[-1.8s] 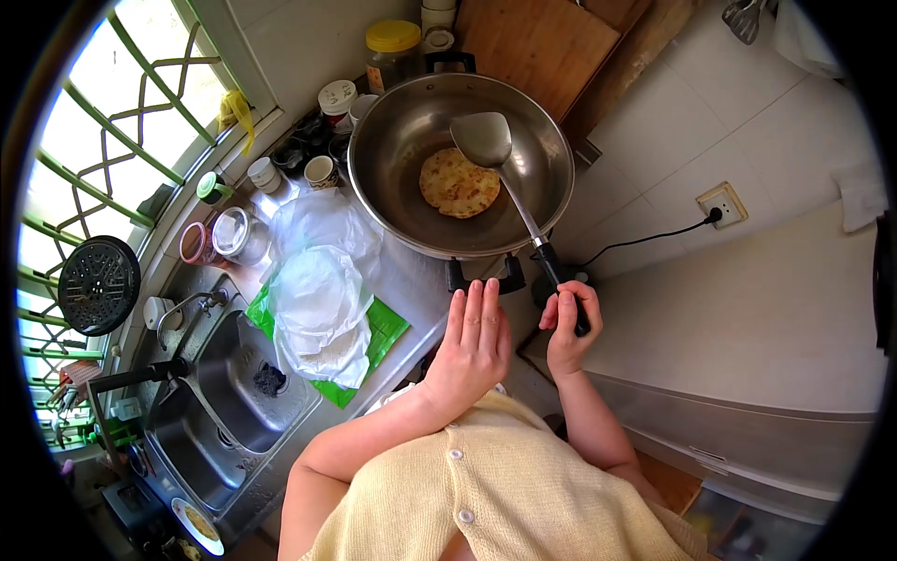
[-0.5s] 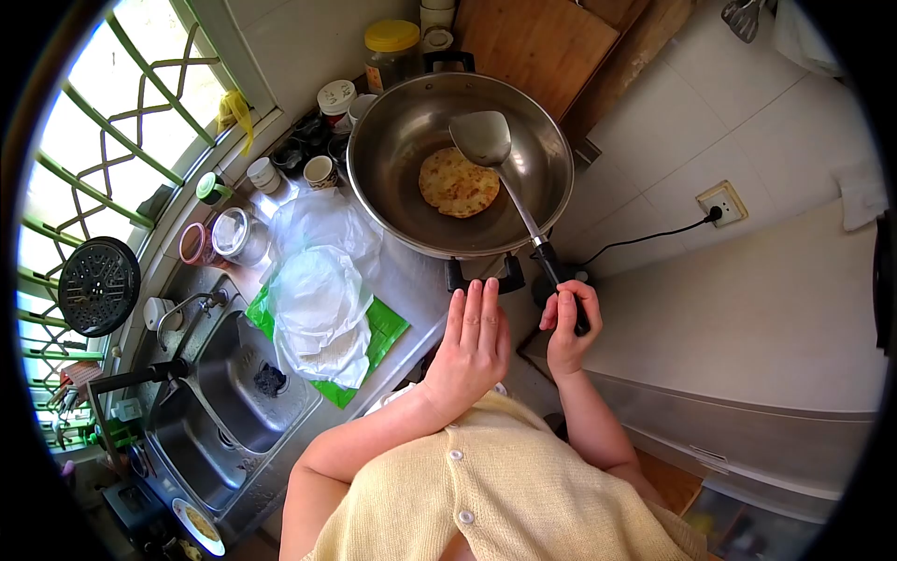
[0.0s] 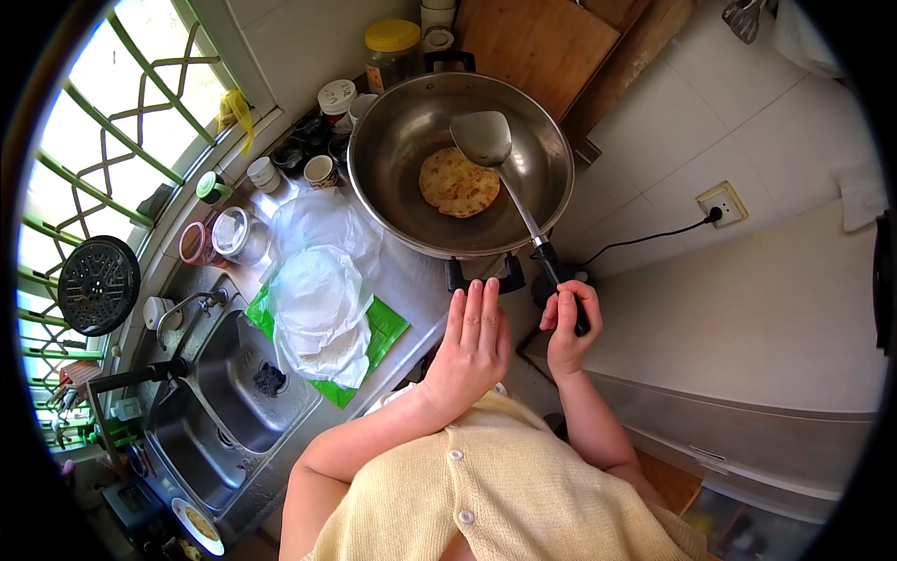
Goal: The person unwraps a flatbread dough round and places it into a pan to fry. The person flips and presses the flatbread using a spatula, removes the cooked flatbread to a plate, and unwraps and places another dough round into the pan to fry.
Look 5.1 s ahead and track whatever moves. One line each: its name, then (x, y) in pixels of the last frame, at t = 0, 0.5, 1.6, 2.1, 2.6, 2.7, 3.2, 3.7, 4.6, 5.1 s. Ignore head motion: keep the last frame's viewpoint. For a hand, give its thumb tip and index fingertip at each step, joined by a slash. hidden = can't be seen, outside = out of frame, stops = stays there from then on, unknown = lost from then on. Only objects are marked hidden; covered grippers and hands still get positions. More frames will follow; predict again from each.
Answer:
metal spatula with black handle: (524, 215) (524, 215) hidden (524, 216) (525, 216) (524, 216) (535, 224) (546, 230) (481, 196) (551, 189)
golden-brown fried flatbread: (460, 182) (460, 182) (460, 182) (460, 182) (460, 182) (460, 182) (460, 182) (460, 182) (468, 169) (470, 167)

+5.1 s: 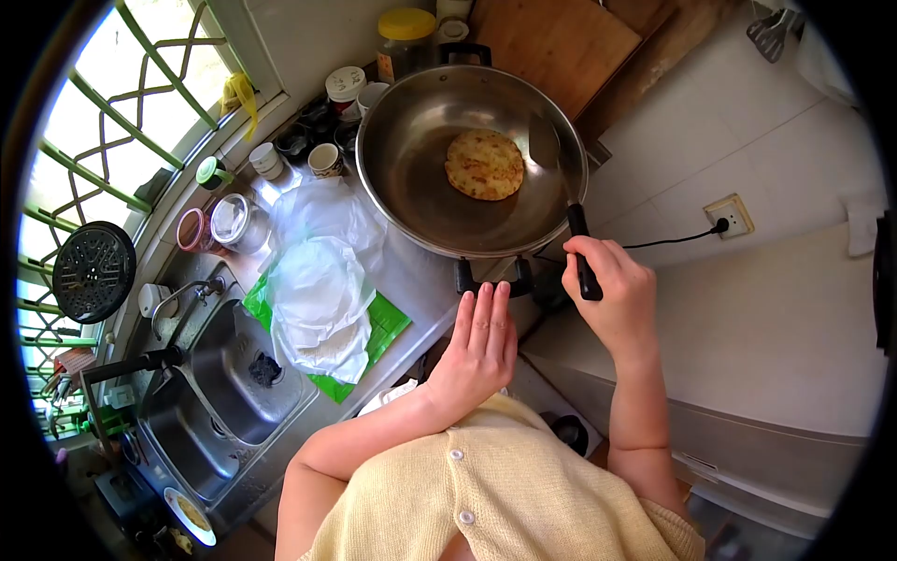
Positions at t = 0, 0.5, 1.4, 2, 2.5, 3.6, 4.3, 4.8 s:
metal spatula with black handle: (570, 196) (549, 244) (476, 223) (533, 195) (504, 184) (568, 207) (575, 246) (573, 243)
golden-brown fried flatbread: (485, 165) (439, 176) (442, 178) (454, 176) (458, 182) (472, 185) stops
right hand: (573, 255)/(575, 247) (580, 294)/(587, 290) (500, 290)/(506, 278) (550, 241)/(554, 231) (535, 180)/(537, 188) (614, 247)/(609, 244) (622, 271)/(627, 272) (616, 264)/(623, 269)

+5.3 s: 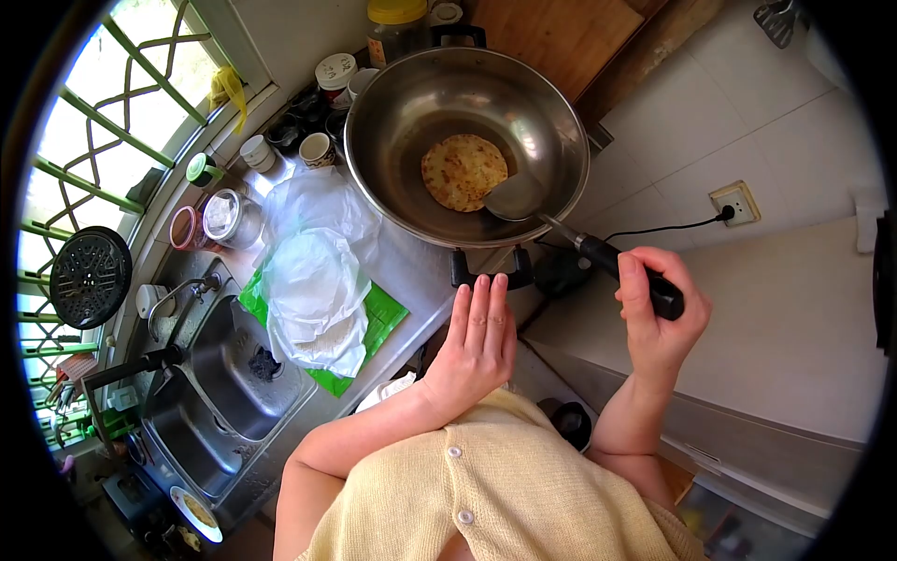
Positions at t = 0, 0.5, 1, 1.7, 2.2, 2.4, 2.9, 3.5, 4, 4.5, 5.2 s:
metal spatula with black handle: (573, 236) (573, 235) (573, 222) (499, 157) (551, 183) (571, 184) (563, 203) (569, 226) (574, 225) (572, 228) (568, 232)
golden-brown fried flatbread: (464, 173) (464, 173) (464, 173) (433, 114) (445, 155) stops
right hand: (620, 255)/(628, 262) (620, 252)/(630, 260) (625, 193)/(631, 211) (561, 199)/(552, 175) (592, 269)/(589, 232) (602, 262)/(604, 234) (622, 221)/(620, 210) (634, 226)/(623, 227) (637, 232)/(628, 230) (634, 238)/(627, 235) (628, 240)/(623, 238)

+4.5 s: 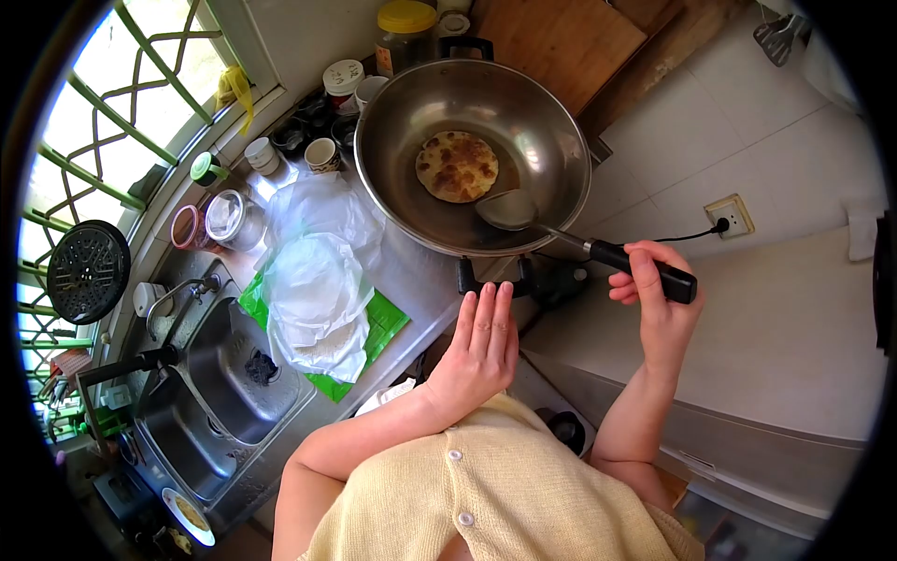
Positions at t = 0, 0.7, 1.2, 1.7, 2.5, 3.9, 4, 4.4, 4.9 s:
metal spatula with black handle: (577, 240) (573, 243) (572, 244) (572, 244) (572, 246) (515, 151) (507, 146) (570, 183) (594, 220)
golden-brown fried flatbread: (457, 167) (457, 167) (457, 167) (457, 167) (457, 167) (455, 168) (454, 167) (456, 188) (476, 193)
right hand: (636, 249)/(629, 247) (630, 252)/(625, 249) (630, 253)/(624, 251) (629, 254)/(623, 253) (627, 258)/(623, 255) (565, 133)/(559, 142) (552, 129)/(549, 140) (632, 176)/(625, 180) (639, 165)/(638, 195)

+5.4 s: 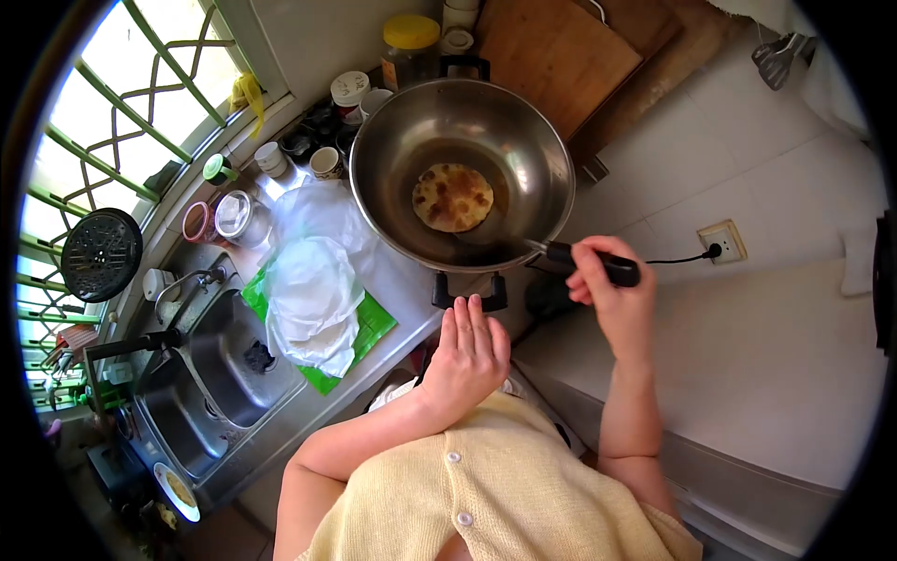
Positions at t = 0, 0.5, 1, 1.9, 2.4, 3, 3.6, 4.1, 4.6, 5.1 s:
metal spatula with black handle: (535, 245) (481, 202) (499, 218) (488, 265) (486, 261) (504, 237) (518, 221) (354, 283) (184, 479) (177, 461)
golden-brown fried flatbread: (453, 196) (432, 151) (434, 135) (414, 194) (417, 189) (433, 147) (434, 123) (202, 252) (165, 486) (176, 488)
right hand: (577, 248)/(576, 250) (529, 221)/(506, 222) (547, 284)/(528, 248) (551, 347)/(532, 300) (551, 345)/(531, 298) (560, 341)/(544, 285) (577, 326)/(555, 271) (379, 447)/(368, 365) (184, 512)/(184, 497) (174, 493)/(172, 475)

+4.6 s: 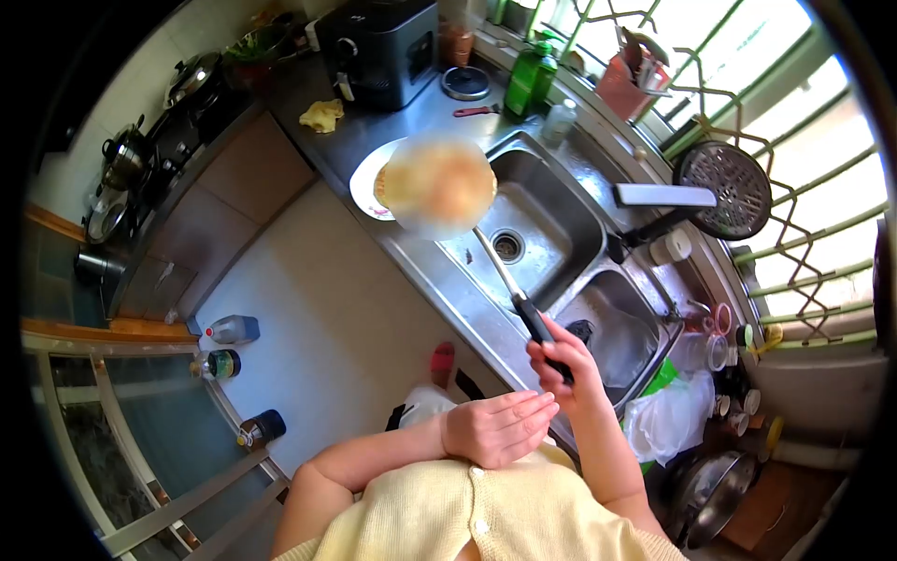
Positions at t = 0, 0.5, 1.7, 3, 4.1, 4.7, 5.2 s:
metal spatula with black handle: (500, 266) (501, 236) (689, 529) (693, 522) stops
golden-brown fried flatbread: (442, 185) (406, 177) stops
translucent plastic film sheet: (670, 418) (670, 418) (642, 411) (632, 349) stops
left hand: (538, 430)/(539, 424) (521, 392)/(529, 380) (640, 437)/(650, 430) (637, 454)/(658, 437) (637, 408)/(651, 392) (637, 400)/(634, 400) (637, 400)/(634, 397)
right hand: (548, 347)/(530, 313) (523, 282)/(520, 258) (674, 560)/(690, 549) (660, 449)/(659, 454) (652, 448)/(653, 452) (632, 425)/(639, 422) (641, 423)/(642, 423)

